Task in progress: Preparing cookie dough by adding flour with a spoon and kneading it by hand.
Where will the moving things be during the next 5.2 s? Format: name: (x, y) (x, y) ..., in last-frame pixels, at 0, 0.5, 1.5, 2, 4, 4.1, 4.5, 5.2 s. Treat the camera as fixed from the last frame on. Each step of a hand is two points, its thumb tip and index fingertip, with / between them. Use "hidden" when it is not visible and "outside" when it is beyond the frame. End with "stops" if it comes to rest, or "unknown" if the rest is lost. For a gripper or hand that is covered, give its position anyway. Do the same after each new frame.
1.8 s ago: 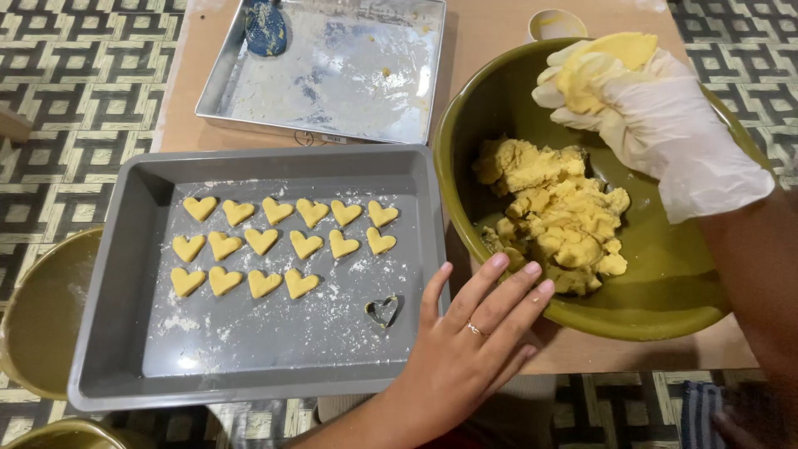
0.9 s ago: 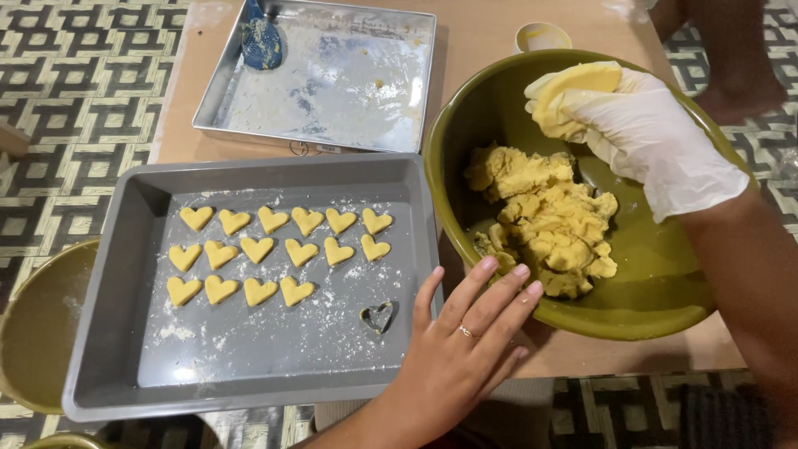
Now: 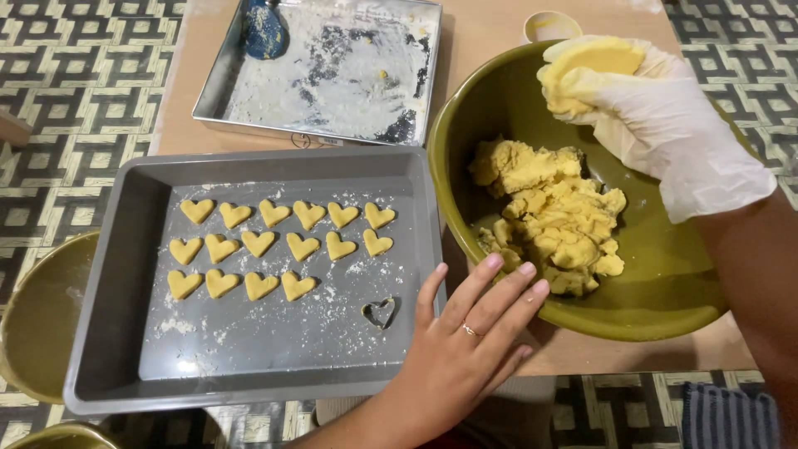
metal heart-shaped cookie cutter: (379, 312) (379, 312) (379, 312) (379, 312) (353, 290) (393, 248) (602, 98) (599, 90)
flattened piece of yellow dough: (591, 67) (607, 62) (595, 63) (591, 64) hidden hidden (627, 97) (623, 82)
left hand: (532, 345)/(541, 285) (531, 349)/(541, 286) (531, 349)/(539, 285) (528, 346)/(539, 285) (367, 312)/(353, 281) (392, 268)/(384, 237) (573, 92)/(615, 41) (574, 111)/(604, 43)
right hand: (576, 89)/(566, 66) (591, 64)/(596, 39) (606, 56)/(605, 45) (642, 23)/(624, 27) unknown

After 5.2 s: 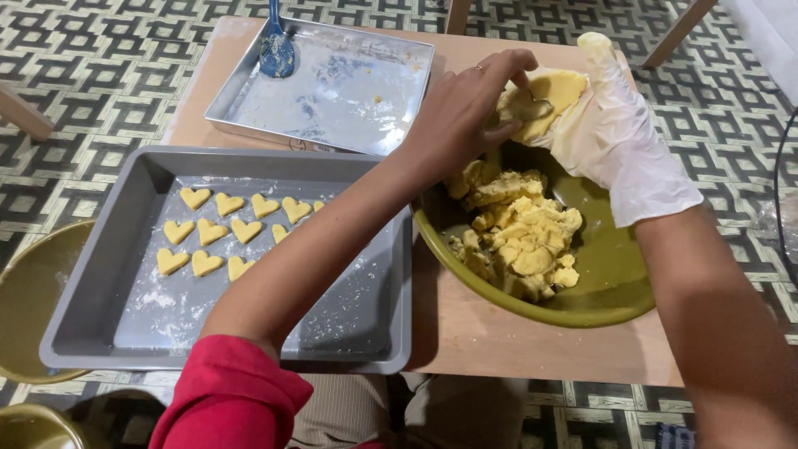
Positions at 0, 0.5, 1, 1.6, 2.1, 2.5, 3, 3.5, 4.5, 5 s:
left hand: (514, 122)/(526, 65) (530, 121)/(531, 69) (529, 116)/(526, 50) (521, 103)/(521, 50) (523, 98)/(517, 51) (523, 98)/(517, 50) (520, 99)/(522, 49) (515, 104)/(524, 52) (520, 110)/(525, 59) (522, 108)/(526, 59)
right hand: (595, 52)/(575, 37) (595, 46)/(546, 55) (595, 44)/(552, 48) (593, 37)/(538, 38) (590, 50)/(548, 43) (568, 69)/(549, 53) (546, 69)/(549, 53) (548, 72)/(562, 38) (564, 82)/(559, 71) (568, 73)/(561, 46)

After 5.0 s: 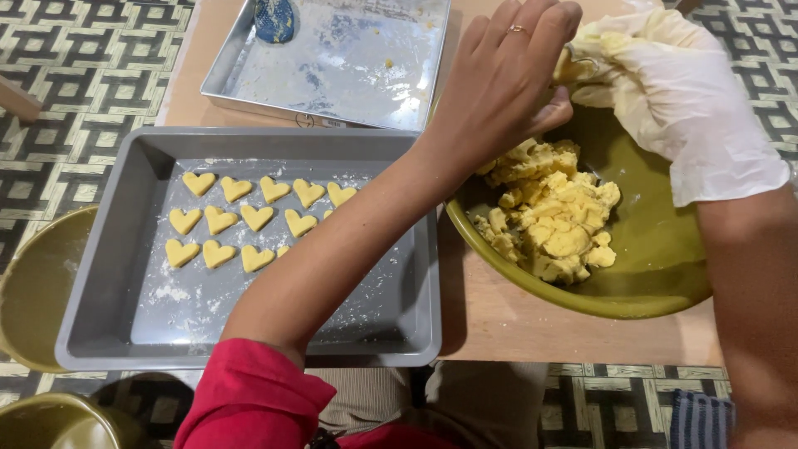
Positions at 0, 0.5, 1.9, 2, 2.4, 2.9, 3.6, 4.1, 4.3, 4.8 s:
left hand: (556, 79)/(566, 20) (552, 81)/(560, 15) (563, 74)/(547, 17) (565, 76)/(550, 18) (570, 80)/(558, 22) (568, 82)/(560, 24) (564, 86)/(552, 28) (564, 91)/(558, 31) (561, 90)/(563, 33) (566, 89)/(565, 35)
right hand: (612, 36)/(604, 2) (638, 14)/outside (583, 62)/(594, 17) (578, 59)/(582, 24) (574, 52)/outside (580, 62)/(597, 25) (584, 60)/(587, 33) (569, 64)/(575, 30) (564, 74)/(558, 42) (574, 73)/(574, 58)

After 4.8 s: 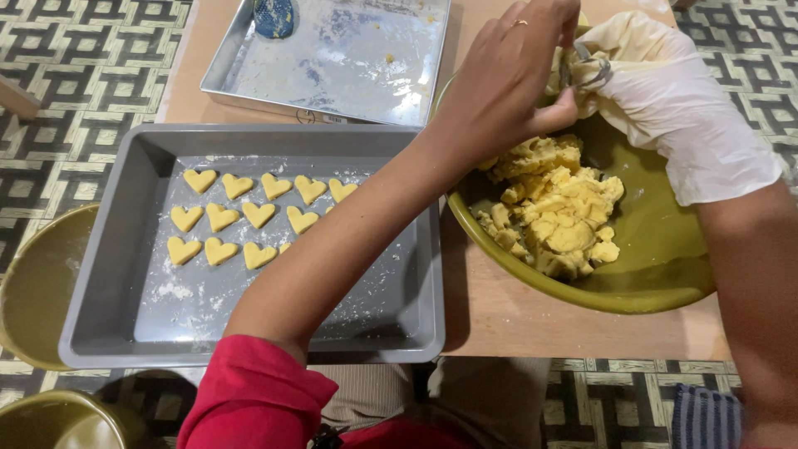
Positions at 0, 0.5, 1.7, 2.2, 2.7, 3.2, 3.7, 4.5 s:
metal heart-shaped cookie cutter: (589, 69) (587, 75) (575, 64) (577, 51) (576, 42) (548, 79) (357, 311) (360, 291)
flattened piece of yellow dough: (596, 67) (585, 77) (596, 71) (613, 53) (587, 101) (570, 120) hidden hidden
crumbly mass of yellow cookie dough: (555, 206) (555, 206) (555, 206) (555, 206) (555, 206) (555, 206) (555, 206) (554, 223)
left hand: (571, 82)/(572, 26) (569, 88)/(570, 32) (573, 83)/(570, 24) (578, 77)/(564, 5) (581, 66)/(558, 1) (538, 107)/(521, 47) (354, 321)/(356, 268) (487, 379)/(500, 288)
right hand: (579, 65)/(580, 50) (568, 70)/(568, 50) (589, 44)/(593, 26) (610, 31)/outside (590, 83)/(576, 63) (578, 116)/(563, 113) (560, 164)/(538, 121) (511, 170)/(514, 165)

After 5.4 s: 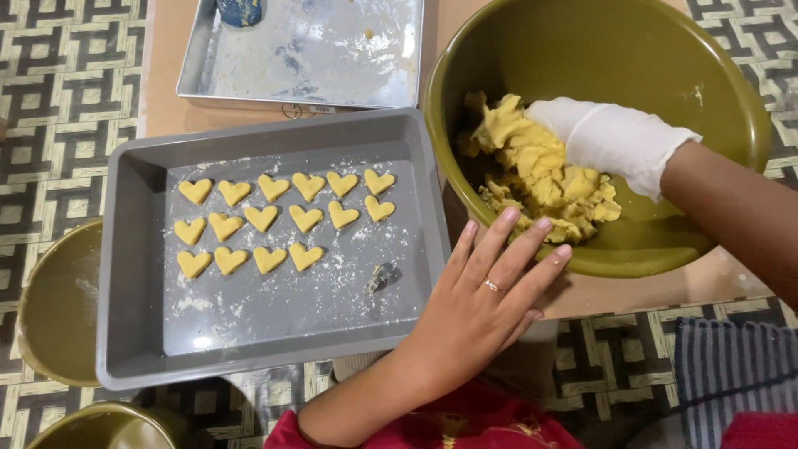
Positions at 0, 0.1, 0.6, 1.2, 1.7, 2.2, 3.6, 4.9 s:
crumbly mass of yellow cookie dough: (539, 175) (538, 173) (549, 183) (555, 168) (556, 183) (550, 180) (548, 195) (539, 182)
left hand: (541, 311)/(561, 246) (544, 303)/(561, 244) (538, 305)/(556, 245) (543, 296)/(556, 245) (533, 294)/(549, 245) (541, 262)/(537, 233) (537, 264)/(533, 239) (541, 261)/(534, 239)
right hand: (549, 141)/(526, 141) (538, 140)/(526, 144) (522, 175)/(485, 120) (544, 132)/(524, 124) (638, 179)/(590, 185) (588, 178)/(558, 158) (539, 188)/(491, 154) (530, 168)/(510, 129)

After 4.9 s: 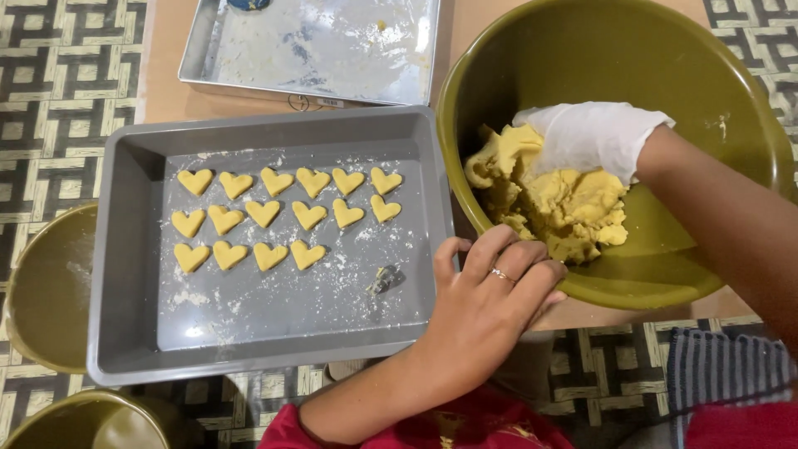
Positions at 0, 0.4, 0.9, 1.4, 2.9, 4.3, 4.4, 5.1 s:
crumbly mass of yellow cookie dough: (551, 193) (557, 187) (550, 185) (542, 185) (556, 199) (550, 204) (541, 214) (549, 214)
left hand: (559, 287)/(553, 265) (559, 287)/(551, 267) (563, 292)/(556, 268) (563, 296)/(554, 274) (566, 299)/(548, 281) stops
right hand: (543, 178)/(523, 135) (556, 175)/(537, 120) (593, 181)/(584, 142) (567, 175)/(552, 158) (514, 171)/(508, 153) (582, 238)/(534, 177) (570, 246)/(487, 184) (514, 184)/(492, 176)

